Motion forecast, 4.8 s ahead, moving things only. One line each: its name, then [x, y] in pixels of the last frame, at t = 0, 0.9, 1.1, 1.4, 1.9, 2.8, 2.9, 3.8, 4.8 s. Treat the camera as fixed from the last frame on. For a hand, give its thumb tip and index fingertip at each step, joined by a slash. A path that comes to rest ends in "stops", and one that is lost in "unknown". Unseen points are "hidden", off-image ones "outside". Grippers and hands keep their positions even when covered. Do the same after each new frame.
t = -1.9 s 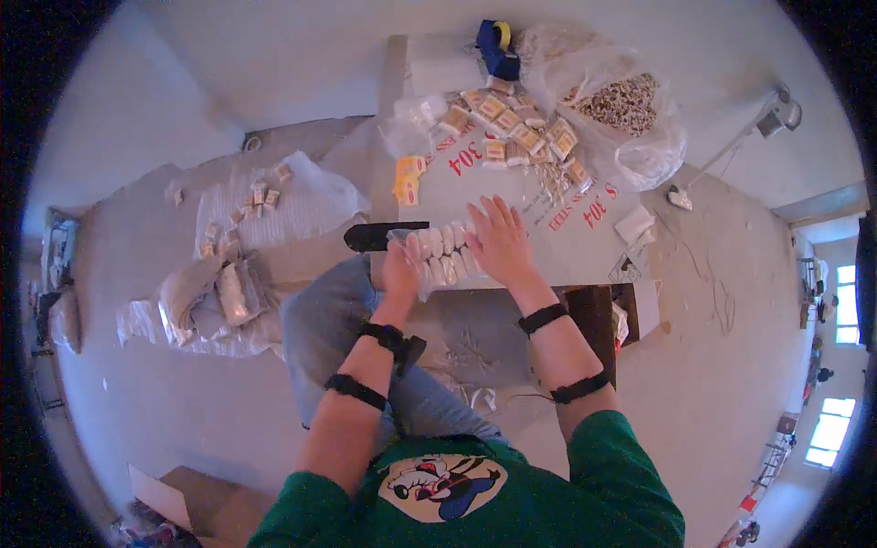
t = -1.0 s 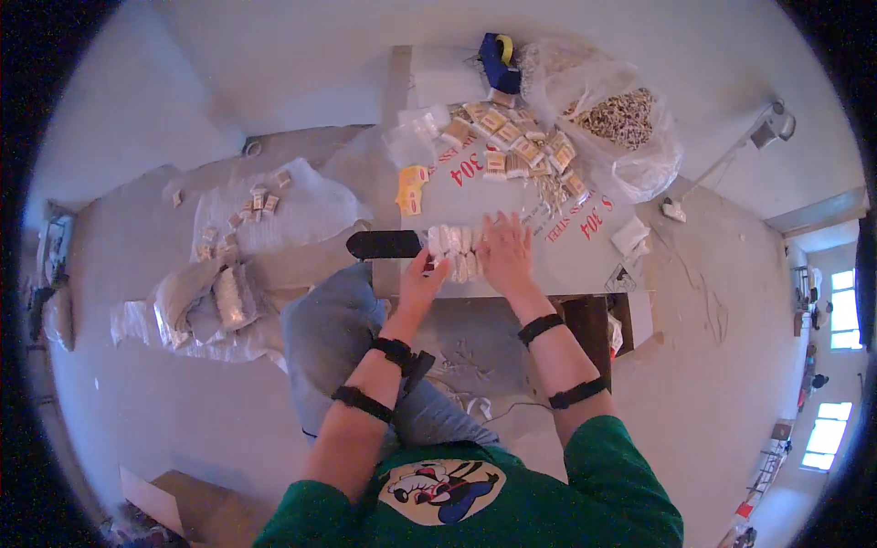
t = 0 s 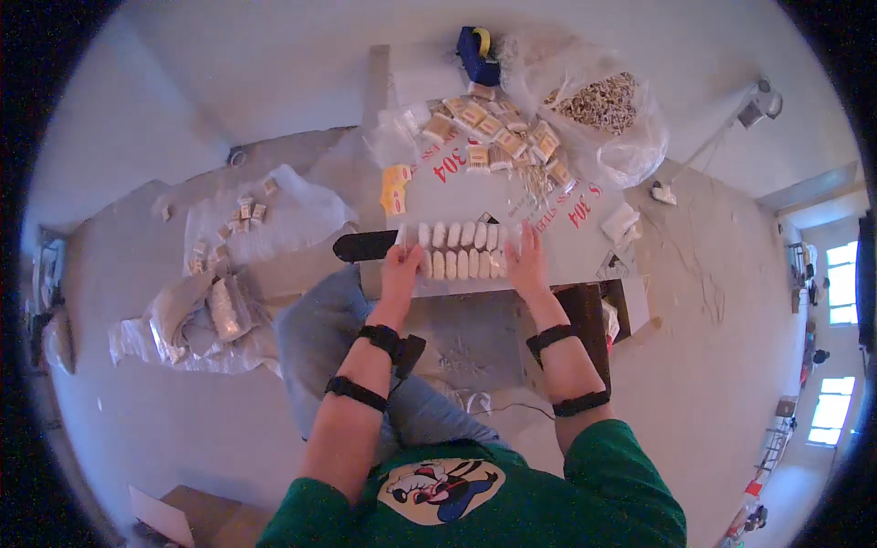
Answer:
clear plastic bag of cotton swab packs: [460, 252] [456, 256] [452, 257] [448, 257] stops
left hand: [419, 249]/[418, 253] [406, 249]/[410, 256] [413, 248]/[408, 253] [407, 248]/[403, 257] [397, 245]/[400, 253] [411, 250]/[398, 262] stops
right hand: [508, 244]/[527, 221] [506, 248]/[507, 236] [494, 245]/[495, 233] [491, 250]/[495, 237] [483, 253]/[490, 235] [498, 260]/[490, 245] [499, 260]/[490, 246] [497, 273]/[485, 263] [473, 272]/[457, 259]

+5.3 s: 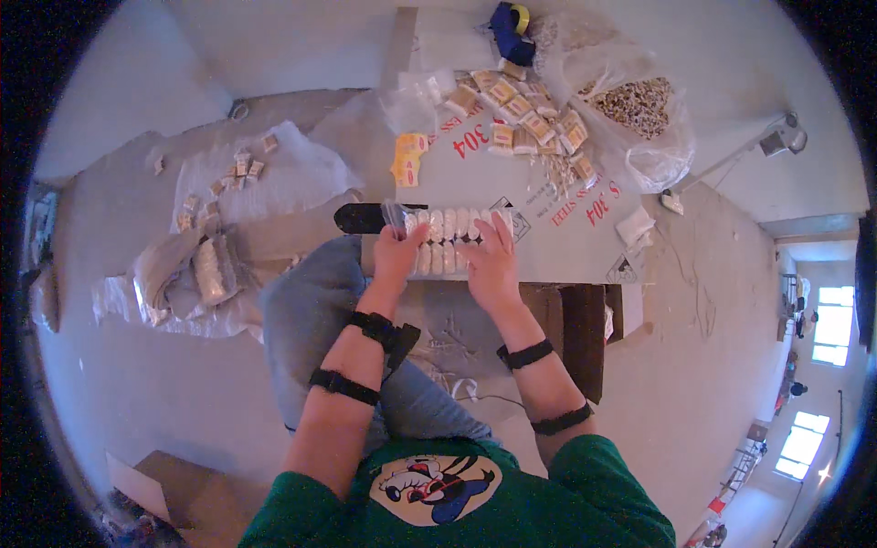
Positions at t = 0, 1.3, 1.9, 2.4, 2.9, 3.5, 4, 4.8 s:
clear plastic bag of cotton swab packs: [454, 240] [459, 242] [459, 240] [465, 239] [471, 269] [467, 269] [459, 279] [384, 439]
left hand: [424, 226]/[407, 240] [402, 219]/[408, 229] [396, 218]/[406, 224] [478, 222]/[469, 221] [513, 291]/[507, 275] [508, 333]/[512, 320] [532, 348]/[532, 338] [306, 406]/[307, 393]
right hand: [476, 260]/[459, 246] [444, 260]/[428, 243] [441, 263]/[428, 242] [504, 250]/[501, 233] [528, 269]/[521, 264] [497, 266]/[508, 259] [520, 260]/[498, 271] [455, 424]/[397, 387]

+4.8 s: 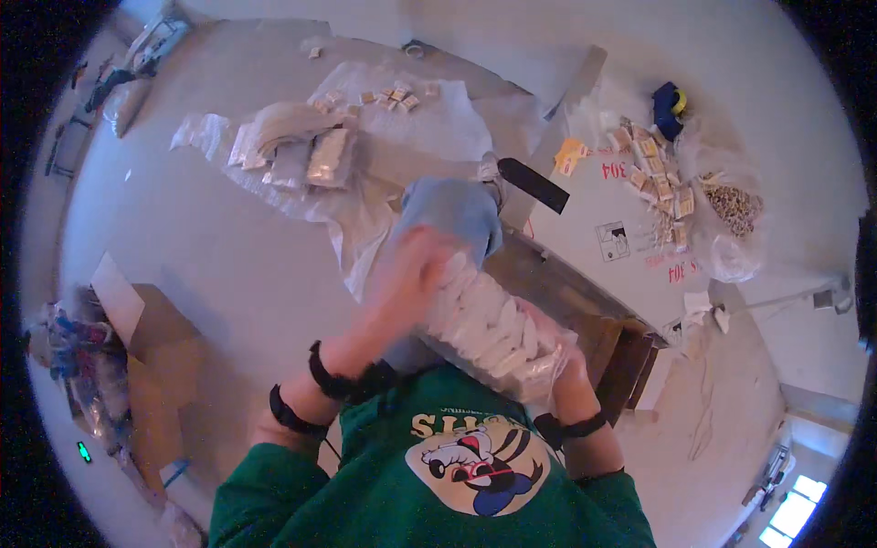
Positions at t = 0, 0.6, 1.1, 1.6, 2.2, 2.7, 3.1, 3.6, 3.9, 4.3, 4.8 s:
clear plastic bag of cotton swab packs: [491, 329] [479, 353] [484, 357] [490, 362] [517, 354] [521, 363] [526, 359] [553, 349] [566, 330] [557, 316] [557, 317]
left hand: [448, 260]/[450, 253] [453, 310]/[453, 289] [456, 359]/[455, 290] [452, 364]/[464, 299] [481, 400]/[498, 301] [487, 419]/[506, 297] [477, 411]/[505, 304] [495, 393]/[522, 306] [529, 345]/[541, 289] [541, 313]/[534, 246] [510, 295]/[510, 214]
right hand: [569, 333]/[509, 300] [510, 348]/[487, 328] [505, 361]/[488, 332] [526, 359]/[503, 341] [540, 328]/[500, 322] [550, 326]/[505, 321] [552, 325]/[505, 317] [563, 339]/[528, 332] [567, 329]/[535, 318] [558, 314]/[537, 300] [558, 331]/[526, 302]

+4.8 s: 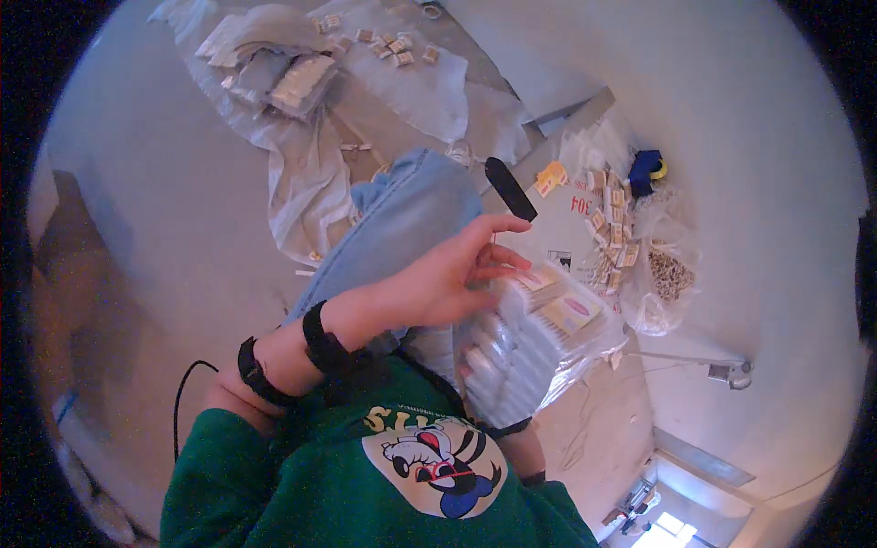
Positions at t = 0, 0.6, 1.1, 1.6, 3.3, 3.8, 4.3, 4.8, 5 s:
clear plastic bag of cotton swab packs: [534, 340] [473, 347] [431, 361] [424, 357] [416, 348] [422, 348] [419, 348] [421, 356] [423, 355]
left hand: [500, 310]/[528, 233] [463, 294]/[473, 265] [402, 324]/[416, 273] [395, 321]/[395, 272] [344, 332]/[378, 272] [340, 338]/[391, 299] [343, 331]/[389, 302] [358, 346]/[368, 301] [368, 351]/[375, 306]
right hand: [523, 350]/[497, 314] [507, 322]/[476, 308] [481, 362]/[452, 330] [468, 371]/[441, 331] [458, 359]/[434, 328] unknown

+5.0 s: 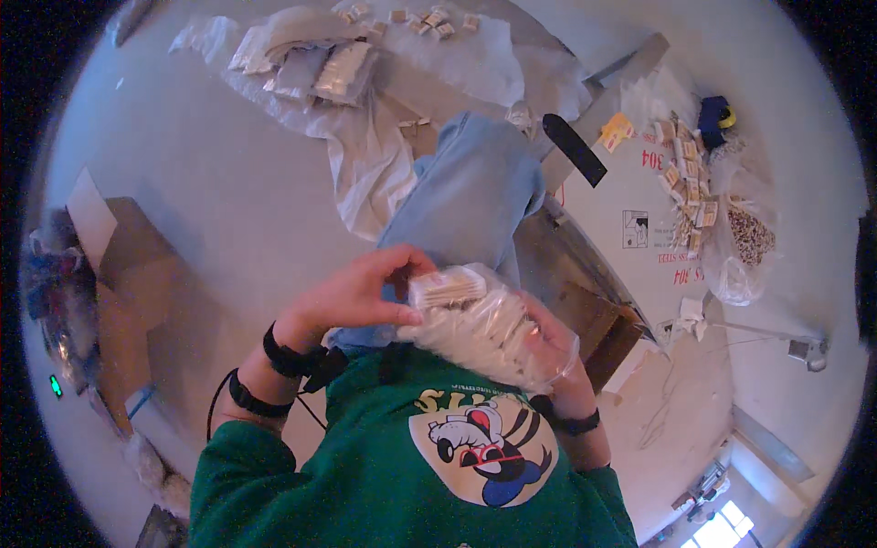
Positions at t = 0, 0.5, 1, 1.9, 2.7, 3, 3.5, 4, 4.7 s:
clear plastic bag of cotton swab packs: [485, 329] [486, 328] [487, 331] [486, 323] [480, 330] [481, 332] [469, 337] stops
left hand: [422, 326]/[432, 279] [433, 305]/[430, 276] [436, 299]/[447, 280] [429, 303]/[433, 267] [445, 309]/[427, 293] [470, 307]/[474, 284] [458, 297]/[452, 285] [460, 285]/[445, 273] [429, 330]/[449, 297]
right hand: [530, 335]/[510, 302] [524, 332]/[510, 300] [516, 341]/[511, 298] [514, 345]/[515, 297] [512, 346]/[506, 298] [511, 350]/[503, 299] [508, 359]/[496, 302] stops

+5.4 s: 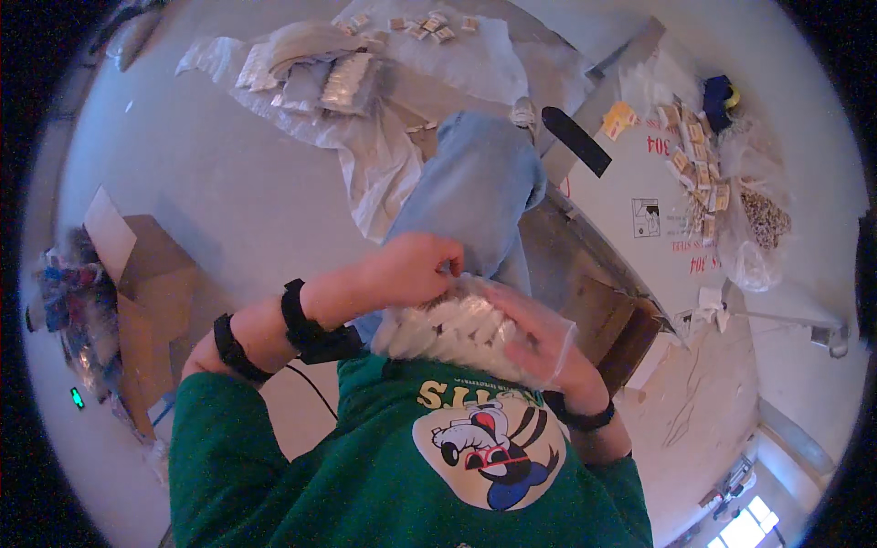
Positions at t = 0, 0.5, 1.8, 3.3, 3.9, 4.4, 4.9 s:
clear plastic bag of cotton swab packs: [471, 330] [466, 313] [474, 315] [466, 325] [467, 326] [536, 287] [627, 219]
left hand: [452, 283]/[452, 272] [409, 287]/[443, 241] [413, 324]/[402, 299] [439, 281]/[423, 296] [439, 261]/[429, 257] [508, 249]/[492, 209] [588, 173]/[578, 183]
right hand: [506, 350]/[490, 294] [522, 336]/[497, 282] [525, 329]/[501, 286] unknown

